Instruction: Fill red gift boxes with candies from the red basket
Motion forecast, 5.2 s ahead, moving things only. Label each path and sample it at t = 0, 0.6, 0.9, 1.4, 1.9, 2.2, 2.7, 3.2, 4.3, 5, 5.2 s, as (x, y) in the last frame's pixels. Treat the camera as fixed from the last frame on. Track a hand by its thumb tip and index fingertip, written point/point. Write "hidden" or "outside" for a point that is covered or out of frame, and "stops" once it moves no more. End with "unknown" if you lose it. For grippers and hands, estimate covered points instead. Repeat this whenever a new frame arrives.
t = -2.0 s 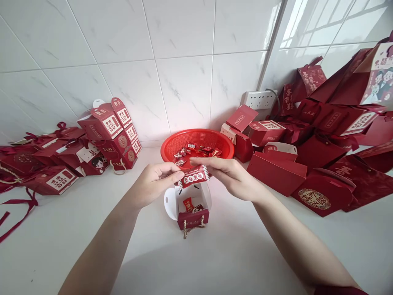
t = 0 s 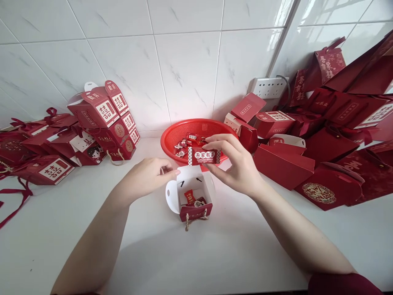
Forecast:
small red gift box with rope handle: (193, 197) (200, 194) (201, 192) (206, 200) (209, 192) (211, 191) (209, 195) (205, 202) (206, 201) (209, 208) (191, 200)
red candy with checkered wrapper ends: (204, 156) (213, 151) (214, 150) (214, 152) (244, 132) (256, 133) (243, 134) (222, 147) hidden hidden hidden
left hand: (180, 173)/(170, 181) (185, 172)/(166, 185) (191, 179)/(186, 186) (197, 177)/(192, 183) (189, 171)/(191, 176) (188, 170)/(190, 172) (196, 177)/(196, 182) (195, 176)/(194, 180) (199, 196)/(192, 199) (213, 216)/(209, 186) (192, 202)/(182, 181)
right hand: (210, 163)/(204, 151) (220, 158)/(216, 144) (220, 158)/(214, 144) (220, 159)/(214, 144) (242, 141)/(244, 120) (254, 144)/(258, 119) (242, 149)/(240, 124) (228, 146)/(225, 132) (218, 193)/(210, 188) unknown

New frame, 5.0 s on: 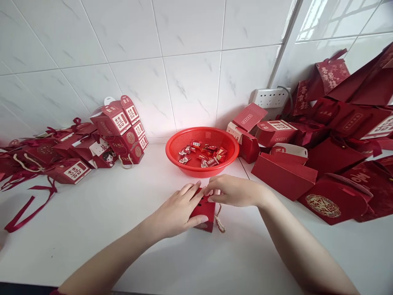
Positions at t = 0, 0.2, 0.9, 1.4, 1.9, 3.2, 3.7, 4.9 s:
small red gift box with rope handle: (204, 211) (187, 203) (138, 185) (122, 167) (128, 163) (123, 164) stops
red gift box with oval window: (284, 176) (284, 176) (284, 176) (284, 176) (284, 176) (270, 172) (214, 201) (217, 216)
left hand: (207, 219)/(206, 192) (190, 205)/(182, 185) (135, 185)/(129, 174) (123, 166)/(113, 161) (128, 163)/(119, 158) (215, 211)/(222, 199) (211, 189)/(218, 179) (202, 223)/(213, 199)

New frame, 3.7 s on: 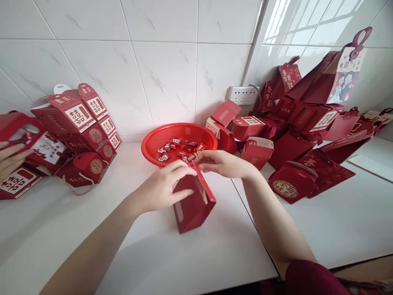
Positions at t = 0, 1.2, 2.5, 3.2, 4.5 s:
red gift box with oval window: (193, 201) (196, 216) (198, 211) (178, 196) (174, 196)
left hand: (191, 188)/(196, 177) (180, 227)/(191, 199) (183, 226)/(176, 233) (163, 174)/(171, 169) (168, 210)/(180, 168)
right hand: (201, 167)/(197, 168) (207, 178)/(201, 183) (211, 191)/(210, 194) (196, 178)/(176, 160) unknown

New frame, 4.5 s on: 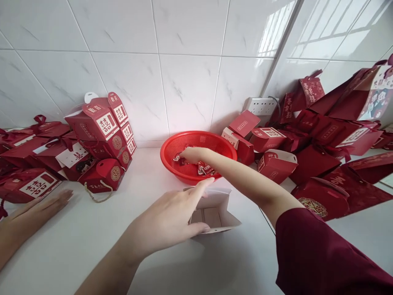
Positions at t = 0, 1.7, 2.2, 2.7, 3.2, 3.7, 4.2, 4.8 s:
red gift box with oval window: (212, 213) (224, 212) (222, 213) (218, 213) (216, 205) (217, 206) (230, 221) (233, 221)
left hand: (208, 228)/(217, 183) (214, 210)/(215, 174) (214, 210)/(214, 175) (212, 206)/(217, 194) (213, 207)/(217, 182) (213, 205)/(218, 184) (216, 229)/(234, 212) (218, 230)/(233, 214)

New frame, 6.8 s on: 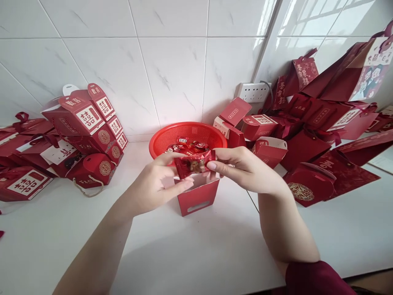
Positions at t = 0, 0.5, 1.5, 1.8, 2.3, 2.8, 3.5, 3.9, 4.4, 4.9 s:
red gift box with oval window: (198, 196) (205, 215) (200, 207) (201, 208) (202, 209) (198, 205) (197, 188) (201, 193) (197, 197) (193, 197)
shiny red and gold candy: (196, 165) (228, 266) (204, 186) (206, 203) (204, 205) (197, 202) hidden hidden hidden hidden
left hand: (190, 180)/(194, 178) (191, 231)/(187, 233) (187, 224)/(178, 215) (187, 224)/(182, 216) (187, 225)/(181, 217) (184, 220)/(181, 214) (184, 177)/(186, 175) (192, 181)/(198, 175) (184, 178)/(181, 184) (188, 179)/(184, 186)
right hand: (209, 168)/(206, 176) (243, 249)/(245, 266) (211, 183)/(209, 187) (212, 193)/(213, 199) (205, 192)/(209, 197) (204, 198)/(213, 203) (213, 178)/(201, 181) (211, 172)/(213, 177) (203, 178)/(208, 183) (196, 176)/(199, 183)

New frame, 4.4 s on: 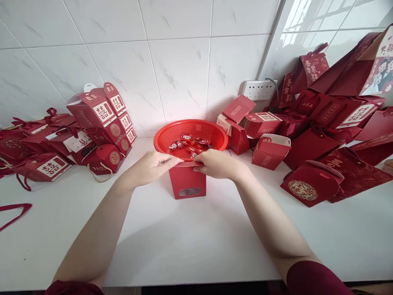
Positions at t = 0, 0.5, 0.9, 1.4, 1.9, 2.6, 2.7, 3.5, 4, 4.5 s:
red gift box with oval window: (189, 180) (184, 179) (183, 180) (168, 181) (131, 156) (137, 136) (138, 134) (133, 130) (134, 122) (134, 122)
left hand: (179, 164)/(177, 171) (184, 166)/(180, 173) (184, 168)/(184, 171) (170, 165)/(169, 170) (122, 145)/(121, 145) (140, 140)/(138, 134) (142, 140)/(137, 132) (146, 149)/(142, 146) (165, 140)/(166, 133) (198, 246)/(216, 213)
right hand: (198, 168)/(203, 172) (191, 164)/(194, 172) (189, 164)/(195, 170) (179, 172)/(181, 171) (170, 182)/(171, 185) (151, 212)/(155, 212) (152, 212)/(154, 212) (152, 212)/(153, 211) (172, 179)/(166, 181) (241, 124)/(245, 119)

